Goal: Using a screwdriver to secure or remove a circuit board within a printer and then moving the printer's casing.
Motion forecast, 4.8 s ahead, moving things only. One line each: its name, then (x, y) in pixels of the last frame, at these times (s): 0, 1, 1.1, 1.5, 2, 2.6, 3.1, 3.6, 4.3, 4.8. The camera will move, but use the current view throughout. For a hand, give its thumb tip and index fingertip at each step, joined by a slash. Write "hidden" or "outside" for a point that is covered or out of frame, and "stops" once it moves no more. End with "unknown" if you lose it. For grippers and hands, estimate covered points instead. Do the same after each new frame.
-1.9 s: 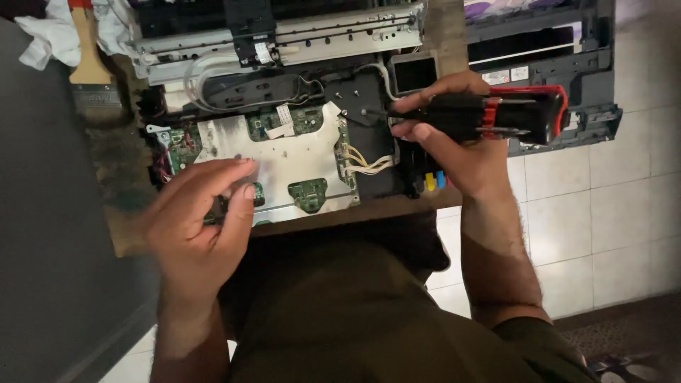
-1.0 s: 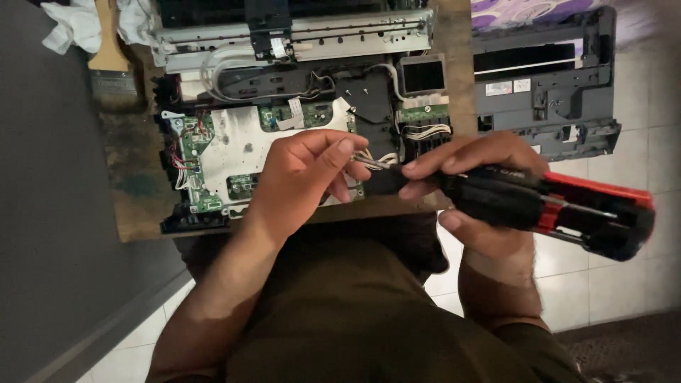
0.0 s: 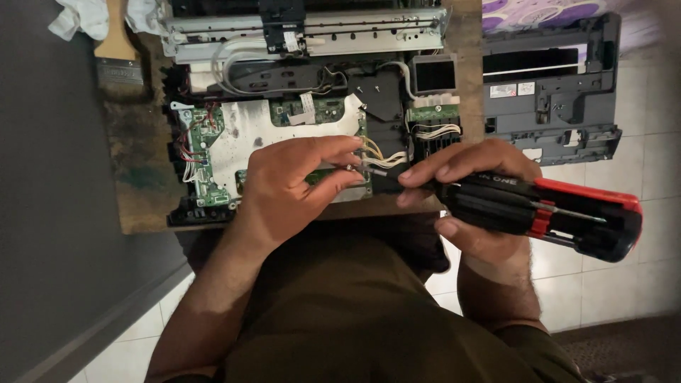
black and red multi-bit screwdriver: (519, 209) (504, 207) (507, 209) (512, 192) (508, 207) (476, 201) (466, 193) (444, 180) (423, 204) (423, 180)
left hand: (363, 178)/(359, 141) (366, 172)/(368, 150) (363, 174)/(368, 148) (368, 168)/(369, 152) (372, 170)/(375, 160) (358, 178)/(368, 169) (356, 177)/(370, 166) (402, 207)/(395, 188) (393, 199)/(401, 192) (384, 200)/(390, 193)
right hand: (438, 221)/(444, 177) (424, 216)/(429, 178) (427, 217)/(432, 176) (431, 204)/(437, 165) (423, 214)/(437, 171) (407, 210)/(416, 181) (395, 210)/(406, 180) (386, 211)/(389, 151) (406, 233)/(394, 197) (398, 224)/(416, 158)

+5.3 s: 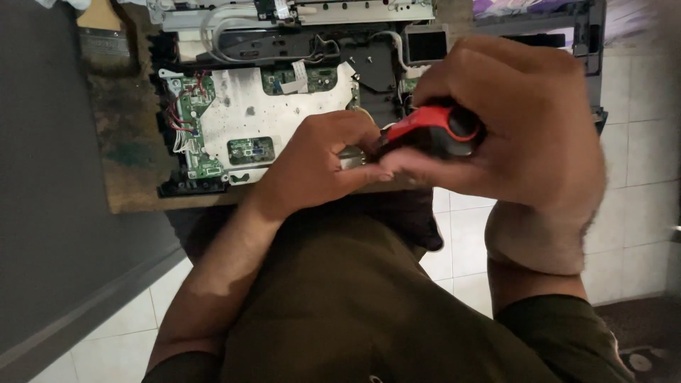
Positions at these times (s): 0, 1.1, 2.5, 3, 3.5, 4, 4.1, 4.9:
black and red multi-bit screwdriver: (420, 136) (420, 140) (426, 130) (423, 141) (507, 123) (467, 41) (466, 39) (561, 87)
left hand: (396, 180)/(377, 159) (381, 160)/(383, 160) (388, 160)/(376, 160) (380, 158)/(383, 152) (357, 149)/(362, 134) (349, 142)/(357, 131) (349, 143)/(357, 131) (377, 119)/(375, 79)
right hand: (382, 178)/(421, 112) (411, 173)/(401, 93) (375, 174)/(423, 83) (385, 165)/(422, 96) (441, 150)/(480, 91) (405, 54)/(445, 16) (406, 50)/(443, 14) (469, 100)/(533, 40)

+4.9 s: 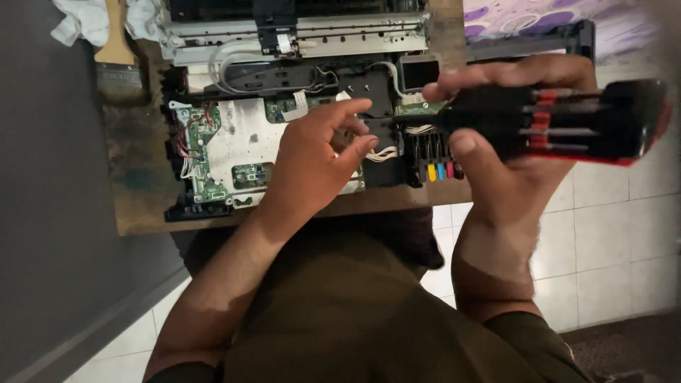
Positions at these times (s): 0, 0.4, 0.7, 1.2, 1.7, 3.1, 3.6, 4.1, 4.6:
black and red multi-bit screwdriver: (537, 121) (495, 132) (495, 141) (486, 136) (483, 151) (458, 147) (439, 165) (449, 127) (432, 123)
left hand: (374, 143)/(370, 105) (362, 139)/(361, 123) (343, 139)/(351, 120) (328, 138)/(343, 128) (358, 148)/(346, 146) (359, 152)/(352, 145) (362, 156)/(344, 160) (364, 156)/(344, 159) (358, 168)/(348, 154)
right hand: (454, 133)/(511, 79) (424, 145)/(476, 96) (424, 158)/(474, 102) (424, 151)/(474, 100) (425, 168)/(471, 116) (400, 163)/(435, 114) (385, 178)/(411, 126) (387, 143)/(429, 93) (372, 147)/(410, 88)

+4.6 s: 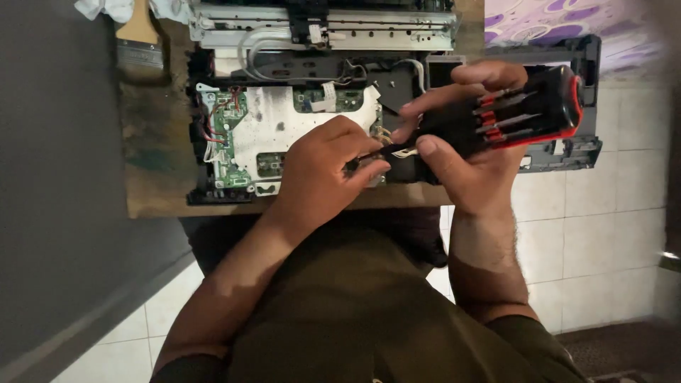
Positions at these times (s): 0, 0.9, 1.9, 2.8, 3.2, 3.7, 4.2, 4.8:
black and red multi-bit screwdriver: (484, 119) (235, 131) (207, 152) (238, 175) (240, 180) (229, 155) (238, 156) (252, 131)
left hand: (388, 162)/(380, 148) (236, 177)/(249, 176) (224, 186)/(223, 183) (248, 200)/(260, 186) (258, 201)/(257, 173) (237, 194)/(250, 187) (248, 194)/(248, 189) (256, 202)/(250, 169)
right hand: (419, 140)/(465, 84) (188, 179)/(181, 110) (172, 207)/(152, 145) (157, 253)/(155, 153) (175, 240)/(156, 172) (165, 216)/(171, 131) (178, 219)/(173, 128) (165, 159)/(221, 113)

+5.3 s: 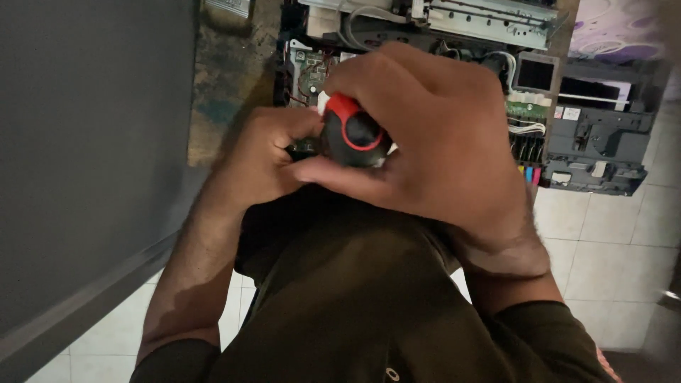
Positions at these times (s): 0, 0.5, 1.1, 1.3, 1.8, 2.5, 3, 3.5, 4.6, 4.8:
black and red multi-bit screwdriver: (351, 134) (356, 117) (346, 144) (350, 172) (340, 165) (353, 144) (524, 171) (556, 179) (564, 182) (566, 185)
left hand: (322, 173)/(334, 154) (336, 163)/(308, 161) (336, 163)/(341, 149) (329, 156)/(319, 169) (324, 160)/(332, 168) (327, 156)/(320, 165) (312, 128)/(327, 118) (308, 139)/(311, 114) (326, 132)/(314, 116) (327, 132)/(312, 114)
right hand: (292, 168)/(336, 101) (288, 145)/(345, 82) (299, 206)/(305, 97) (325, 177)/(297, 148) (321, 188)/(303, 138) (295, 185)/(320, 111) (502, 214)/(496, 131) (584, 219)/(571, 147) (574, 205)/(572, 150) (575, 215)/(575, 147)

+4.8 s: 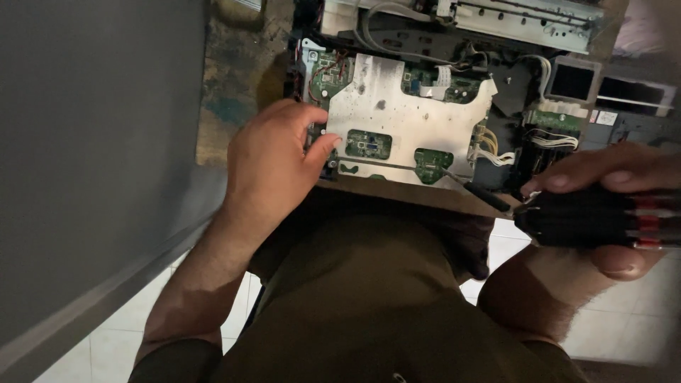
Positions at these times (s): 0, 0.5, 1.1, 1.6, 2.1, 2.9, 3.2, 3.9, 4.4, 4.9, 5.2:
black and red multi-bit screwdriver: (601, 220) (637, 251) (656, 241) (615, 202) (573, 193) (424, 161) (407, 165) (397, 165) (388, 170) (381, 162) (339, 182)
left hand: (338, 138)/(323, 118) (430, 208)/(438, 163) (475, 187)/(475, 183) (333, 150)/(317, 86) (335, 158)/(319, 49) (339, 160)/(324, 26) (343, 157)/(326, 20) (343, 146)/(327, 15) (344, 151)/(320, 21) (336, 140)/(322, 20) (348, 102)/(324, 23)
right hand: (608, 254)/(616, 178) (641, 300)/(636, 216) (593, 263)/(639, 187) (604, 222)/(622, 167) (547, 218)/(563, 153) (351, 198)/(359, 155) (336, 199)/(344, 158) (327, 202)/(331, 165) (322, 207)/(322, 172) (322, 219)/(324, 145) (310, 225)/(289, 125)

